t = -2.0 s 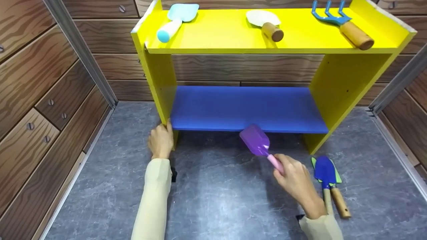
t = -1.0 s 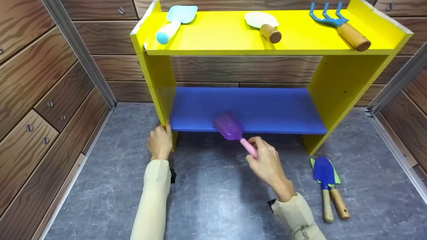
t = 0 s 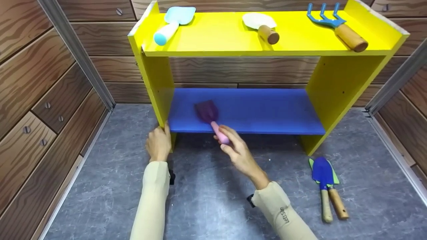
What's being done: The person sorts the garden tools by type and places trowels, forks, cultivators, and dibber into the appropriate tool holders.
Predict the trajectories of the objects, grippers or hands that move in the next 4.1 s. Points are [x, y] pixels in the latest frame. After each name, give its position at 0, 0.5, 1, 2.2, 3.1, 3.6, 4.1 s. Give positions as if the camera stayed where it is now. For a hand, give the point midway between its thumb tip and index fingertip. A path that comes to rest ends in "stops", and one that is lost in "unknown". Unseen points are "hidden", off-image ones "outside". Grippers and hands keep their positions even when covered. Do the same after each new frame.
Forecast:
purple scoop with pink handle: [211, 120] [204, 110] [195, 104] stops
right hand: [226, 140] [211, 130] [201, 126] [208, 128] [236, 137] [251, 140] [264, 147]

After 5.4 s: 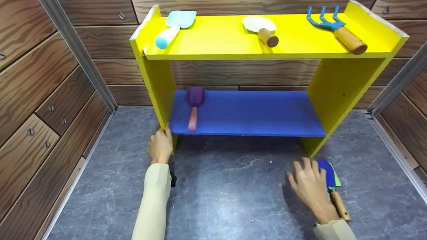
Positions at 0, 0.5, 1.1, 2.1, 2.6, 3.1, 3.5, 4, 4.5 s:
blue trowel with wooden handle: [329, 179] [329, 179] [329, 179] [327, 184] [327, 183] [326, 182] [326, 182] [321, 175] [317, 170]
right hand: [295, 170] [306, 177] [319, 187] [325, 196] [333, 196] [334, 190] [334, 189] [329, 184] [327, 181]

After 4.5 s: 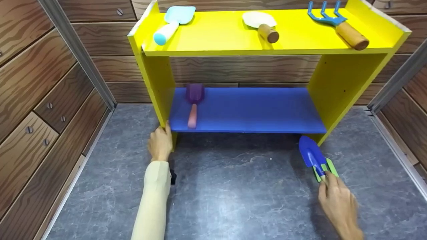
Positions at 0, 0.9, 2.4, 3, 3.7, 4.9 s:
blue trowel with wooden handle: [318, 167] [313, 166] [283, 144] [275, 141] [268, 136] [260, 130]
right hand: [327, 178] [322, 175] [296, 157] [288, 154] [281, 150] [270, 140]

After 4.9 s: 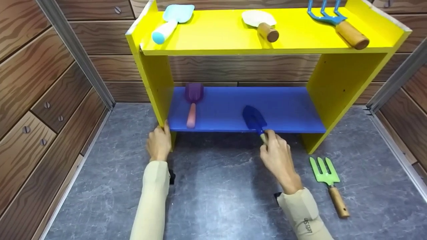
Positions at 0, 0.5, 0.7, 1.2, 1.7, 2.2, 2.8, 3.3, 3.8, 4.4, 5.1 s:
blue trowel with wooden handle: [259, 129] [255, 121] [249, 116] [245, 111] [249, 107] stops
right hand: [269, 140] [268, 135] [261, 136] [258, 130] [257, 130] [257, 129] [265, 134] [275, 141] [284, 147] [296, 156] [313, 168]

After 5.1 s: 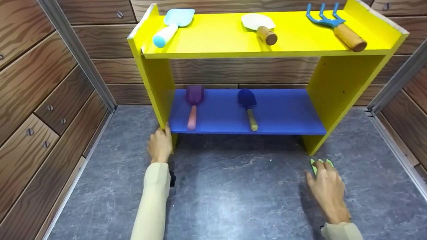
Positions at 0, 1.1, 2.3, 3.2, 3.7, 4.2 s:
green hand fork with wooden handle: [326, 165] [330, 186] [336, 184] [331, 179] [328, 179] [325, 178]
right hand: [314, 170] [333, 190] [341, 194] [338, 187] [335, 187] [334, 187]

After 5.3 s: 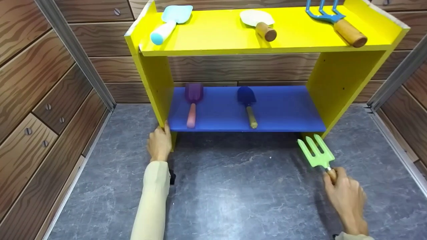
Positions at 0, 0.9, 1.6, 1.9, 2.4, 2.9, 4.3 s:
green hand fork with wooden handle: [327, 167] [327, 166] [327, 163] [326, 161] [319, 152] [314, 138] [293, 106]
right hand: [332, 173] [332, 173] [333, 169] [332, 167] [327, 161] [324, 152] [305, 125]

